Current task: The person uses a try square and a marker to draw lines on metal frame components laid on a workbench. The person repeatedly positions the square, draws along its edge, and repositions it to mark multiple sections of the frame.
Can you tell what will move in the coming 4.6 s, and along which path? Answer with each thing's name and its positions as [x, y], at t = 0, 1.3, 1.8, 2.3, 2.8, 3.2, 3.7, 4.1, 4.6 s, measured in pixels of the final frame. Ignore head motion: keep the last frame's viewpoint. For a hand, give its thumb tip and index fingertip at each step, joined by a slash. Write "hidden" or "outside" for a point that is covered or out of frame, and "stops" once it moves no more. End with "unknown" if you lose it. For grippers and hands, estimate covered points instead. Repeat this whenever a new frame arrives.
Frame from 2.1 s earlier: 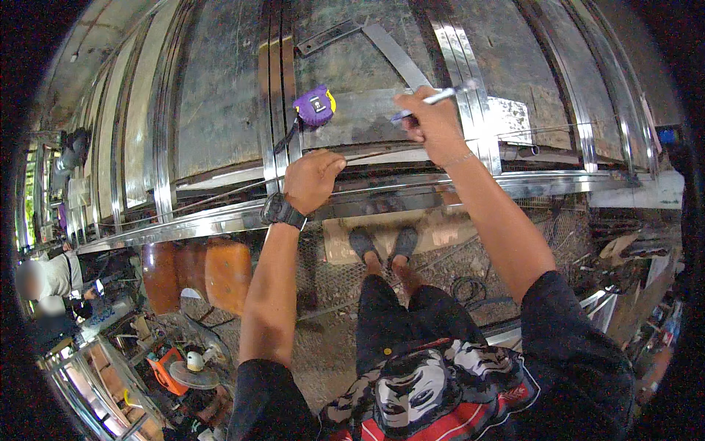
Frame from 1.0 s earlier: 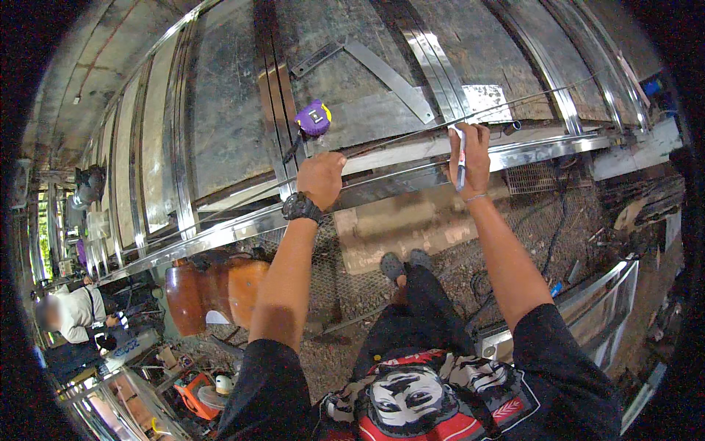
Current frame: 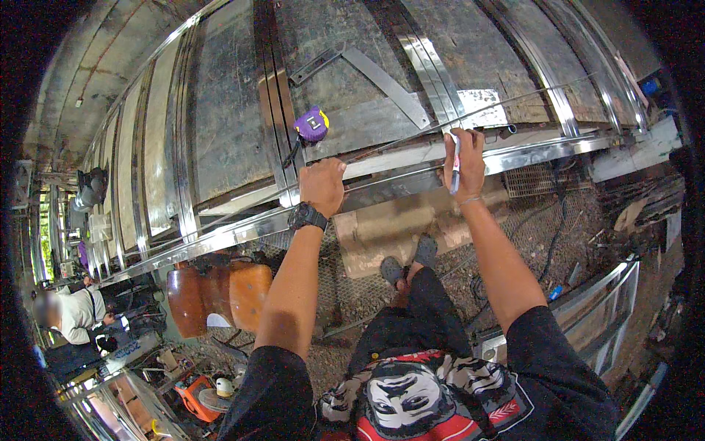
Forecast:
white marker pen: [456, 162] [456, 165] [457, 164] [455, 167] [453, 166] [450, 168] [503, 166] [506, 160] [498, 122]
long thin flat metal strip: [336, 165] [338, 167] [337, 168] [339, 167] [340, 168] [345, 168] [348, 169] [393, 162] [413, 129]
left hand: [341, 167]/[338, 170] [341, 168]/[339, 171] [343, 169]/[341, 171] [344, 168]/[341, 169] [345, 170]/[341, 163] [341, 176]/[338, 170] [337, 179]/[335, 171] [329, 183]/[330, 178] [287, 192]/[291, 188]
right hand: [448, 137]/[454, 131] [448, 138]/[455, 132] [449, 139]/[457, 132] [449, 139]/[454, 132] [450, 140]/[455, 130] [449, 145]/[453, 133] [498, 143]/[499, 128] [507, 146]/[507, 127] [502, 120]/[496, 92]

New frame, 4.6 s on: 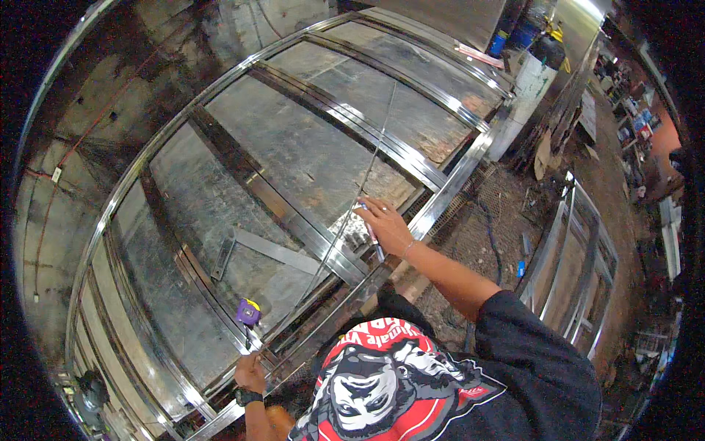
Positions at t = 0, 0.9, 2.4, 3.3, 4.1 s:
white marker pen: [371, 233] [339, 265] [450, 115] stops
long thin flat metal strip: [314, 278] [332, 257] [414, 184] stops
left hand: [258, 359]/[259, 354] [271, 259]/[262, 235] [439, 149]/[436, 147] stops
right hand: [373, 227]/[358, 211] [338, 260]/[327, 251] [443, 128]/[445, 128] stops

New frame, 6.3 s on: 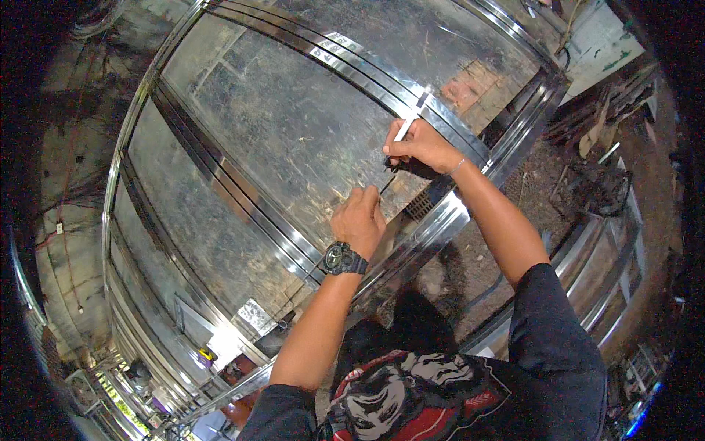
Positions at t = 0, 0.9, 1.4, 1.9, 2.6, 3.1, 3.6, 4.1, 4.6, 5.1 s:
white marker pen: [408, 126] [442, 133] [427, 128] [423, 127] [416, 128] [450, 117] [498, 236] [353, 330] [359, 390] [461, 380]
steel try square: [192, 316] [192, 316] [192, 316] [192, 316] [192, 316] [192, 316] [192, 316] [194, 302] [149, 308] [361, 415]
long thin flat metal strip: [300, 304] [298, 300] [293, 304] [292, 304] [293, 303] [294, 298] [261, 332] [277, 309] stops
left hand: [378, 201]/[372, 201] [393, 199]/[393, 195] [393, 199]/[394, 195] [395, 198]/[392, 193] [395, 198]/[395, 191] [400, 201]/[398, 196] [363, 234]/[356, 211] [211, 297]/[214, 307] [163, 319]/[154, 311] [286, 379]/[293, 362]
right hand: [385, 152]/[392, 150] [410, 165]/[421, 166] [401, 165]/[411, 166] [401, 168]/[410, 166] [402, 172]/[409, 164] [416, 147]/[425, 147] [474, 215]/[469, 199] [322, 306]/[321, 290] [339, 368]/[347, 357] [420, 363]/[429, 336]

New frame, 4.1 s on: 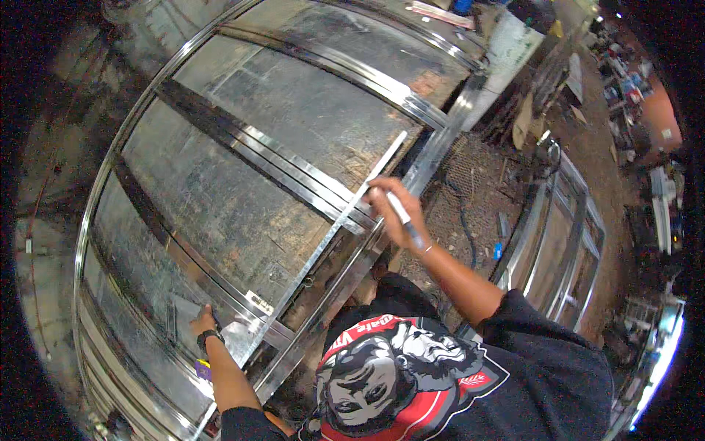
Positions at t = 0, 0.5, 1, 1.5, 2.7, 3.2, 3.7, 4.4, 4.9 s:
white marker pen: [401, 214] [422, 273] [492, 224] [516, 194] [453, 189] [452, 189] [511, 166] [493, 151] [503, 154]
steel try square: [187, 310] [142, 297] [461, 190] [490, 123] [447, 92] [446, 90] [441, 90] [436, 89] [432, 90]
long thin flat metal strip: [292, 289] [292, 289] [292, 289] [355, 172] [358, 202] [360, 202] [371, 200] [378, 201] [379, 201]
left hand: [206, 304]/[206, 320] [157, 314]/[146, 305] [377, 223]/[374, 218] [382, 159]/[366, 155] [428, 128]/[418, 140] [430, 126]/[420, 139] [434, 128]/[424, 143] stops
right hand: [375, 195]/[370, 187] [400, 251]/[405, 232] [460, 208]/[456, 197] [505, 166]/[499, 172] [448, 149]/[436, 154] [446, 151]/[434, 155] [482, 145]/[485, 129] [473, 138]/[474, 130] [482, 138]/[486, 131]

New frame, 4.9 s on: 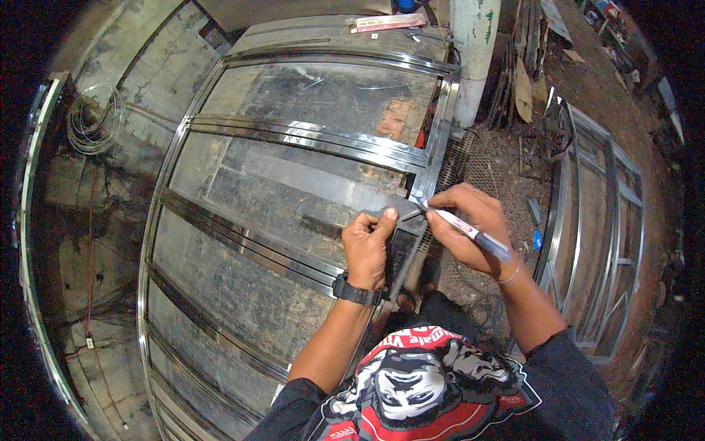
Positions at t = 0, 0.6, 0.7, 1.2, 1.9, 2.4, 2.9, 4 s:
white marker pen: [464, 228] [461, 227] [478, 219] [509, 218] [523, 189] [522, 192] [517, 196] [505, 187]
steel try square: [352, 195] [351, 197] [352, 196] [445, 138] [443, 135] [442, 138] [447, 142] [428, 139]
long thin flat metal strip: [388, 254] [387, 253] [383, 252] [368, 222] [339, 267] [332, 289] [326, 295] [328, 302]
left hand: [393, 210]/[390, 226] [393, 211]/[389, 227] [387, 209]/[385, 224] [384, 225]/[364, 195] [340, 212]/[332, 200] [333, 192]/[327, 179] [329, 187]/[322, 174] [325, 186]/[317, 173]
right hand: [433, 217]/[436, 206] [432, 219]/[434, 206] [444, 199]/[442, 191] [478, 178]/[478, 178] [496, 165]/[497, 169] [495, 170]/[494, 172] [491, 174]/[489, 172] [475, 167]/[473, 164]

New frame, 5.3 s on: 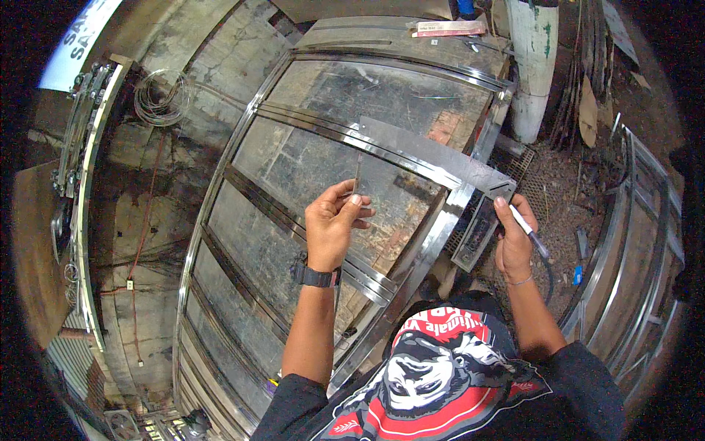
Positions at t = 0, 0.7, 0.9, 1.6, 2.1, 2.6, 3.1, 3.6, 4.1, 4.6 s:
white marker pen: [527, 228] [525, 228] [525, 228] [525, 227] [526, 227] [462, 206] [412, 202] [403, 209] [424, 215] [390, 167]
steel try square: [459, 165] [456, 166] [456, 165] [455, 163] [459, 164] [403, 178] [347, 195] [344, 191] [311, 214] [311, 214]
long thin flat metal strip: [337, 292] [336, 293] [336, 292] [336, 291] [337, 291] [352, 293] [326, 313] [327, 301] [318, 298] [314, 304]
left hand: [358, 197]/[355, 183] [357, 197]/[355, 182] [358, 197]/[356, 182] [359, 196]/[358, 182] [360, 196]/[358, 182] [367, 201]/[358, 186] [383, 205]/[372, 194] [372, 213]/[359, 195] [360, 218]/[362, 207] [342, 236]/[335, 213]
right hand: [500, 201]/[498, 198] [498, 200]/[497, 198] [497, 200]/[497, 197] [498, 200]/[498, 196] [499, 200]/[498, 197] [434, 191]/[433, 187] [391, 194]/[392, 193] [398, 198]/[406, 184] [407, 202]/[411, 192] [358, 179]/[355, 164]

